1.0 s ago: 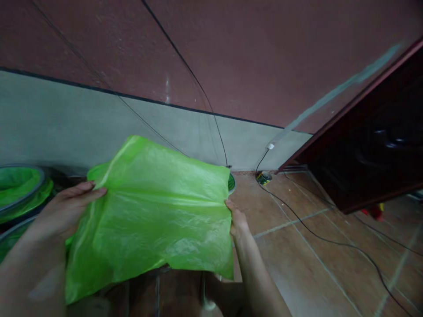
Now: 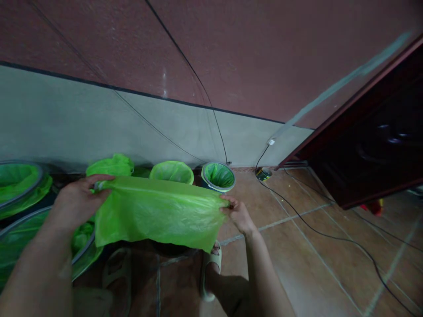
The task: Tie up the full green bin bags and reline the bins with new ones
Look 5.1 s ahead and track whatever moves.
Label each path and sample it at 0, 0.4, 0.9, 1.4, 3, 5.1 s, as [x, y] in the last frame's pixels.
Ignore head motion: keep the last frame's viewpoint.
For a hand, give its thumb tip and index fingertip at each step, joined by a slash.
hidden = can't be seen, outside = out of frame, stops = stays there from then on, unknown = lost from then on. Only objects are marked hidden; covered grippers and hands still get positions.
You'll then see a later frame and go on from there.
green plastic bin bag: [161, 211] [166, 201] [162, 221] [172, 226] [170, 206] [158, 218]
left hand: [113, 190]/[112, 182] [111, 184]/[107, 181] [99, 176]/[94, 171] [122, 184]/[125, 185] [118, 196]/[122, 193] [143, 195]/[137, 198]
right hand: [220, 210]/[219, 198] [228, 199]/[227, 199] [235, 194]/[231, 195] [232, 195]/[230, 199] [226, 203]/[226, 201] [204, 214]/[202, 210]

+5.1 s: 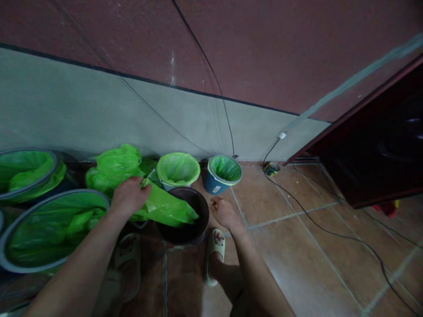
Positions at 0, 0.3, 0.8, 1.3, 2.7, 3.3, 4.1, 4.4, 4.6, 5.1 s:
green plastic bin bag: [165, 208] [183, 230] [189, 225] [184, 227] [187, 217] [190, 223] [194, 227] [197, 218] [193, 221] [195, 225]
left hand: [151, 185]/[146, 187] [191, 211]/[191, 213] [175, 210]/[177, 213] [184, 200]/[188, 200] [170, 190]/[168, 197] [173, 191]/[173, 195] [180, 194]/[181, 196] unknown
right hand: [210, 206]/[209, 202] [186, 223]/[187, 206] [198, 222]/[194, 216] [192, 214]/[191, 206] [192, 258]/[185, 252] [211, 204]/[209, 205] [206, 192]/[203, 194] [217, 192]/[213, 194] [219, 199]/[218, 199] [204, 195]/[205, 189]

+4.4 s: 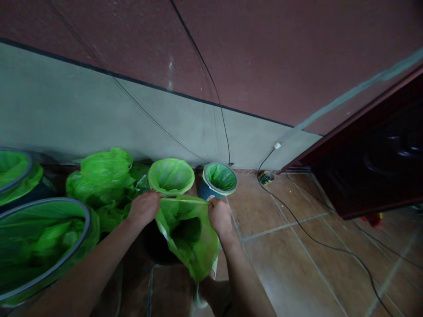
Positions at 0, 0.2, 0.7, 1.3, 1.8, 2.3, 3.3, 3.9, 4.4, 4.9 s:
green plastic bin bag: [189, 234] [184, 237] [186, 244] [185, 245] [186, 249] [188, 235] [180, 237] [181, 244] [188, 237] [184, 242]
right hand: [212, 206]/[207, 207] [214, 213]/[212, 212] [198, 208]/[199, 201] [200, 207]/[196, 209] [193, 208]/[190, 201] [217, 206]/[212, 203] [212, 206]/[207, 207] [193, 211]/[193, 201] [218, 212]/[216, 215] [200, 209]/[200, 209]

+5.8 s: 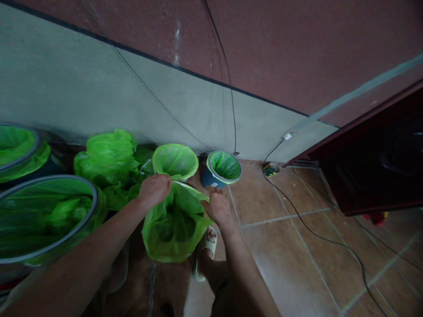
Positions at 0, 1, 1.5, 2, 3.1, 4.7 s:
green plastic bin bag: [176, 224] [183, 216] [187, 222] [195, 212] [189, 218] [188, 215]
left hand: [171, 183]/[169, 186] [168, 181]/[167, 183] [178, 187]/[181, 190] [159, 177]/[161, 178] [172, 187]/[168, 191] [162, 180]/[159, 185]
right hand: [203, 201]/[207, 190] [214, 204]/[217, 196] [205, 190]/[202, 194] [223, 191]/[218, 192] [207, 190]/[204, 190] unknown

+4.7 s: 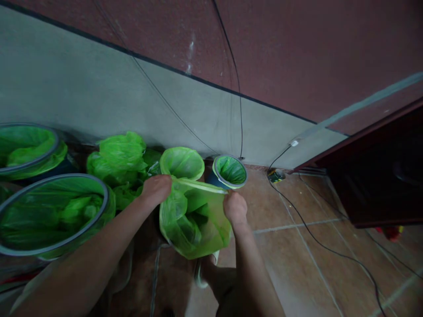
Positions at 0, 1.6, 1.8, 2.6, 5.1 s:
green plastic bin bag: [195, 218] [194, 218] [185, 217] [186, 222] [179, 215]
left hand: [171, 182]/[167, 187] [160, 184]/[160, 187] unknown

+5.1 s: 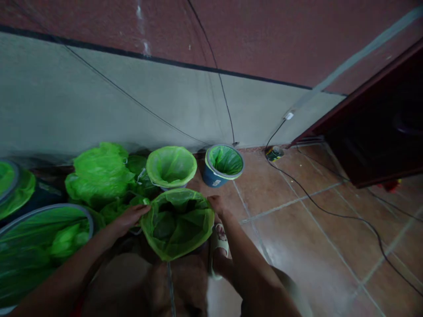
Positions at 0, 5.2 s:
right hand: [206, 200]/[205, 205] [161, 219]/[160, 225]

